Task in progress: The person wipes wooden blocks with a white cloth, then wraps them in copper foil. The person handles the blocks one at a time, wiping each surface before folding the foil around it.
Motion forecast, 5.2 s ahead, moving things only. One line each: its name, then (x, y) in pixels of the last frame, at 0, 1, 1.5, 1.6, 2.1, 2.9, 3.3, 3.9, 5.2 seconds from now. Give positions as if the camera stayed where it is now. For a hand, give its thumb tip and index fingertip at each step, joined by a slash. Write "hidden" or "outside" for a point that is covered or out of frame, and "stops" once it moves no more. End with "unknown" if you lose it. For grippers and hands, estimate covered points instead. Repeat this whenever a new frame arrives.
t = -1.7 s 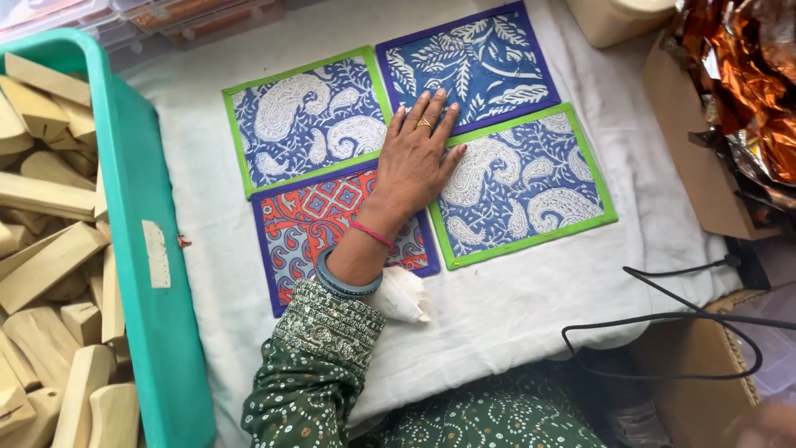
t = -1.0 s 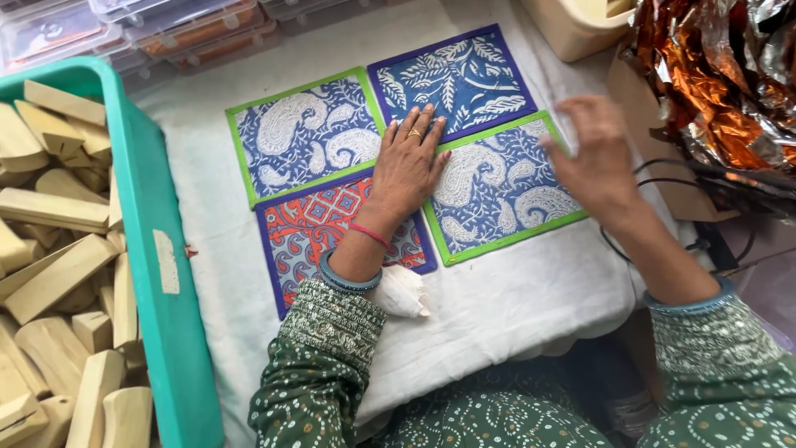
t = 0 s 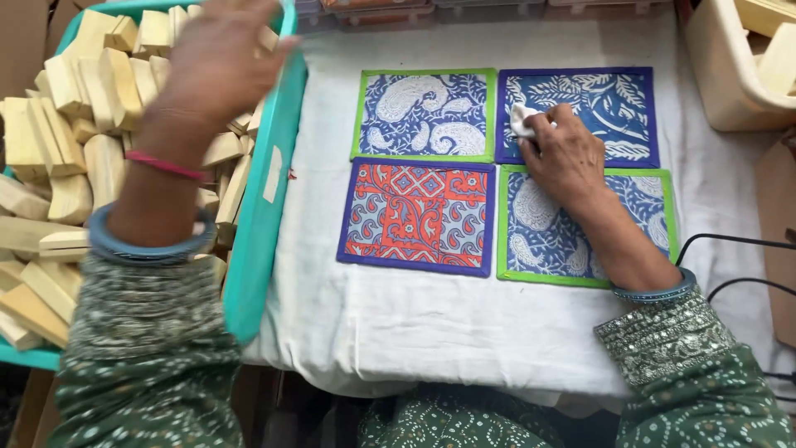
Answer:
white cloth: (522, 119) (516, 122) (517, 121) (518, 120) (515, 116) (470, 123) (500, 82) (475, 114) (514, 94)
pale wooden block: hidden (145, 95) (138, 116) (148, 135) (144, 143) (480, 105) (502, 139) (490, 113) (499, 122)
left hand: (294, 43)/(276, 11) (172, 119)/(117, 66) (160, 100)/(94, 68) (170, 106)/(111, 65) (174, 156)/(107, 110) (458, 76)/(490, 85) (491, 97)/(522, 100) (470, 82)/(517, 77) (481, 95)/(500, 83)
right hand: (521, 143)/(532, 127) (518, 144)/(525, 127) (520, 142)/(525, 125) (520, 141)/(526, 125) (528, 135)/(522, 107) (504, 132)/(483, 116) (513, 113)/(496, 90) (485, 131)/(479, 91) (517, 108)/(520, 79)

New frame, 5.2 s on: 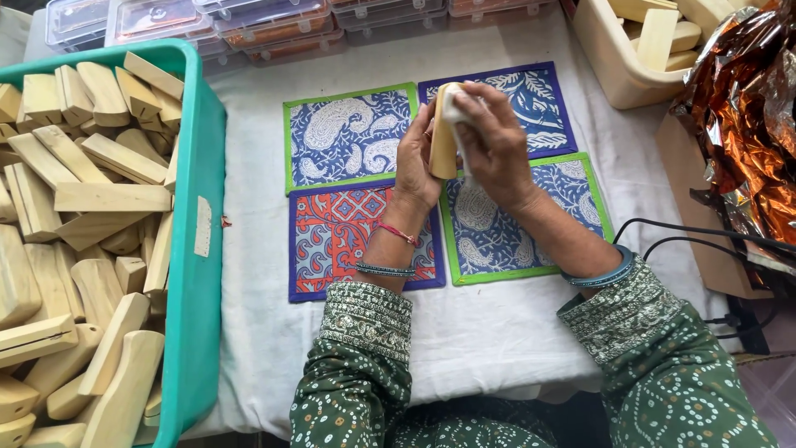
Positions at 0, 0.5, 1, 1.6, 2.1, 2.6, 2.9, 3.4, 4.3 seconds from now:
white cloth: (456, 107) (463, 96) (418, 172) (416, 167) (491, 123) (517, 106) (438, 125) (467, 99) (444, 117)
pale wooden block: (444, 134) (458, 143) (418, 120) (422, 119) (471, 153) (484, 133) (483, 112) (462, 133) (449, 158)
left hand: (424, 112)/(438, 98) (415, 105)/(464, 113) (385, 107)/(411, 81) (370, 111)/(420, 91) (462, 120)/(477, 135) (496, 148)/(483, 142) (470, 140)/(455, 127) (485, 140)/(464, 125) (416, 117)/(458, 114)
right hand: (461, 120)/(459, 93) (473, 117)/(462, 91) (440, 172)/(415, 165) (431, 171)/(415, 160) (503, 98)/(491, 107) (539, 82)/(525, 93) (447, 139)/(440, 127) (478, 108)/(473, 97) (443, 140)/(443, 115)

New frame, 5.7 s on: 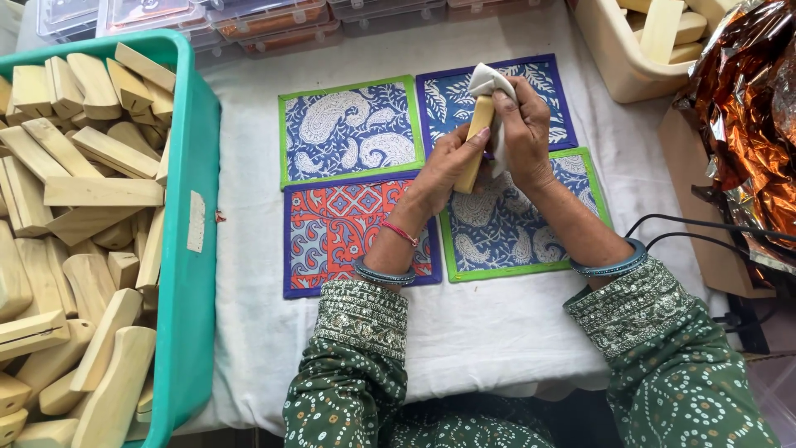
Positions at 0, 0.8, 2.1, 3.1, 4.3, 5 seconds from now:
white cloth: (491, 90) (420, 150) (467, 101) (436, 103) (452, 145) (476, 122)
pale wooden block: (475, 143) (410, 115) (458, 150) (435, 136) (438, 126) (461, 148)
left hand: (486, 128)/(495, 132) (377, 100)/(415, 103) (435, 109)/(470, 137) (414, 97)/(444, 94) (423, 104)/(451, 105) (441, 108)/(475, 124)
right hand: (502, 93)/(492, 88) (432, 169)/(410, 157) (481, 105)/(473, 89) (450, 126)/(450, 87) (457, 127)/(455, 110) (478, 108)/(474, 100)

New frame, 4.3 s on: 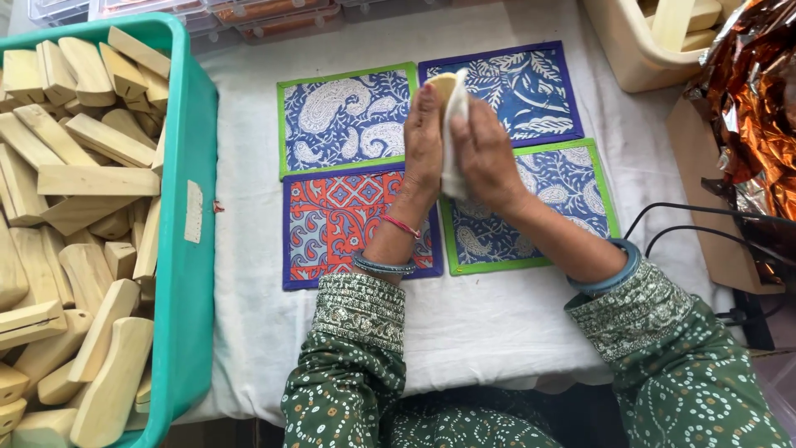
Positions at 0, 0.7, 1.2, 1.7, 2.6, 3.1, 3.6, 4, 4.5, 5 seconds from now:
white cloth: (455, 134) (480, 111) (460, 111) (418, 140) (467, 77) (428, 133) (479, 80) (429, 110) (457, 80) (448, 103)
pale wooden block: (442, 115) (465, 138) (456, 151) (392, 121) (459, 131) (404, 116) (468, 138) (430, 137) (447, 135) (436, 138)
left hand: (426, 92)/(455, 93) (445, 97)/(479, 113) (436, 93)/(474, 118) (357, 92)/(379, 86) (444, 103)/(461, 111) (375, 89)/(404, 89) (455, 99)/(481, 117) (403, 93)/(435, 93) (418, 90)/(455, 103) (414, 91)/(444, 104)
right hand: (460, 116)/(459, 98) (482, 96)/(479, 88) (458, 114)/(462, 90) (413, 170)/(417, 118) (479, 98)/(476, 90) (436, 154)/(435, 141) (493, 91)/(480, 96) (446, 134)/(436, 113) (474, 101)/(473, 92) (447, 135)/(441, 110)

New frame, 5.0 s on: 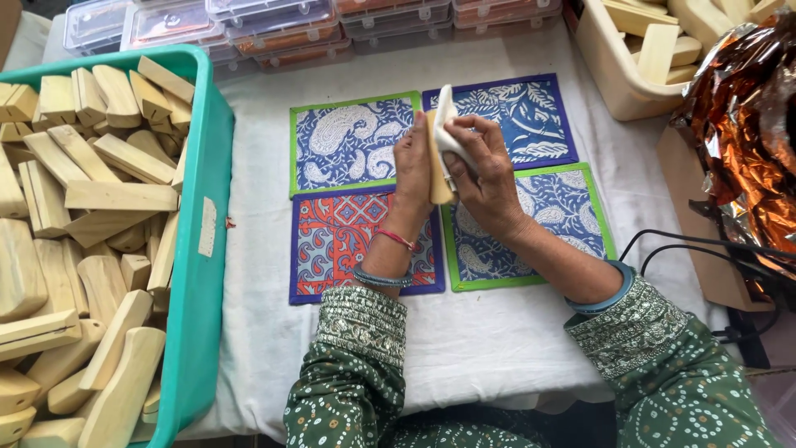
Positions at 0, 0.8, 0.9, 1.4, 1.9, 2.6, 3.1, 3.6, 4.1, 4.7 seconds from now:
white cloth: (449, 127) (450, 125) (430, 148) (430, 148) (426, 151) (471, 146) (444, 158) (439, 177) (439, 150) (520, 118)
pale wooden block: (438, 159) (433, 152) (421, 142) (422, 142) (430, 153) (420, 159) (421, 159) (429, 176) (421, 186) (338, 223)
left hand: (416, 116)/(445, 128) (413, 120)/(436, 115) (398, 119)/(435, 112) (406, 127)/(420, 104) (400, 127)/(419, 101) (410, 136)/(404, 129) (387, 144)/(400, 134) (401, 156)/(404, 148) (410, 195)/(396, 170) (338, 229)/(306, 215)
right hand: (448, 156)/(442, 133) (470, 130)/(469, 124) (441, 177)/(430, 156) (442, 179)/(428, 152) (437, 183)/(424, 161) (484, 151)/(479, 153) (438, 182)/(431, 159) (457, 204)/(437, 173) (454, 167)/(457, 160) (531, 116)/(532, 133)

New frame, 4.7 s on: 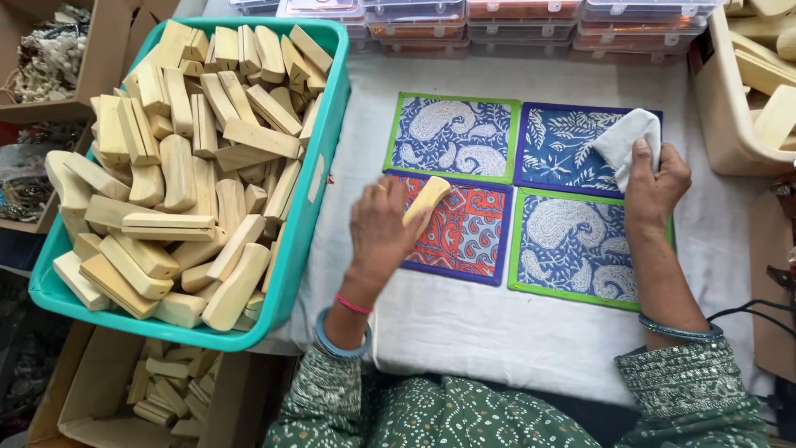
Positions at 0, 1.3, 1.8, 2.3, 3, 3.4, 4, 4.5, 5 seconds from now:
white cloth: (628, 142) (608, 152) (607, 153) (597, 126) (526, 139) (524, 132) (527, 144) (548, 148) (558, 155)
pale wooden block: (274, 111) (283, 114) (287, 57) (523, 165) (514, 175) (514, 175) (520, 149) (536, 163) (545, 173)
left hand: (426, 211)/(402, 192) (276, 130)/(292, 113) (309, 69)/(287, 53) (513, 132)/(542, 129) (512, 136)/(537, 133) (512, 137)/(537, 131) (509, 124)/(535, 108) (526, 128)/(558, 150) (556, 146)/(559, 166)
right hand: (642, 142)/(638, 159) (604, 152)/(608, 154) (601, 154)/(606, 155) (603, 151)/(599, 144) (514, 166)/(515, 143) (520, 162)/(519, 138) (519, 151)/(528, 121) (552, 138)/(557, 124) (569, 133)/(570, 120)

